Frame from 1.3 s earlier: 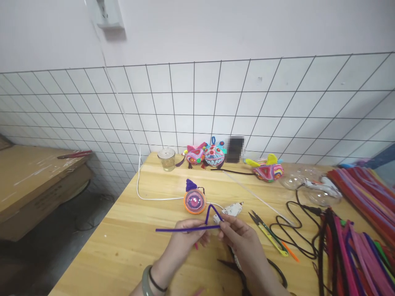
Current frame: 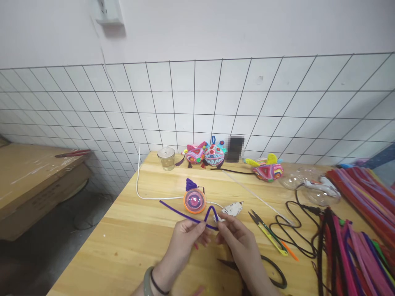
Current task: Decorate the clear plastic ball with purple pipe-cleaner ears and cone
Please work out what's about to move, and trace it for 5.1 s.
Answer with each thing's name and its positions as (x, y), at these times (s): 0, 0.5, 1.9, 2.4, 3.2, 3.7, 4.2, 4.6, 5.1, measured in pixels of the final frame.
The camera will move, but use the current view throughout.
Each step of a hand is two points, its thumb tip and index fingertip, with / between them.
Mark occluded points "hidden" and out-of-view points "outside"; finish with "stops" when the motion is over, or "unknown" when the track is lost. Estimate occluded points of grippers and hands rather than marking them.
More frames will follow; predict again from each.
purple pipe cleaner bent into a triangle: (206, 224) (211, 238) (208, 232) (208, 233) (208, 235) (209, 236) (211, 236) (211, 236) (206, 230)
left hand: (207, 223)/(210, 233) (214, 236)/(214, 246) (210, 230)/(208, 237) (211, 232)/(212, 233) (213, 237)/(213, 230) (210, 232)/(214, 232) (212, 233)/(214, 242) (213, 232)/(212, 242) (208, 226)/(205, 235)
right hand: (219, 223)/(218, 216) (221, 219)/(219, 231) (223, 220)/(218, 226) (221, 220)/(220, 230) (216, 226)/(216, 231) (213, 229)/(214, 238) (214, 229)/(214, 238) (213, 229)/(214, 238) (223, 218)/(219, 226)

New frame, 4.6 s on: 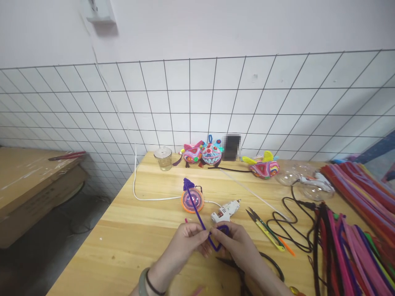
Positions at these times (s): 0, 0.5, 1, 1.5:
purple pipe cleaner bent into a triangle: (209, 235) (203, 229) (199, 224) (178, 208)
left hand: (211, 232)/(210, 241) (206, 226)/(203, 235) (201, 221)/(198, 231) (179, 206)/(177, 213)
right hand: (211, 228)/(212, 238) (220, 217)/(217, 225) (227, 212)/(225, 224) (224, 227)/(227, 216)

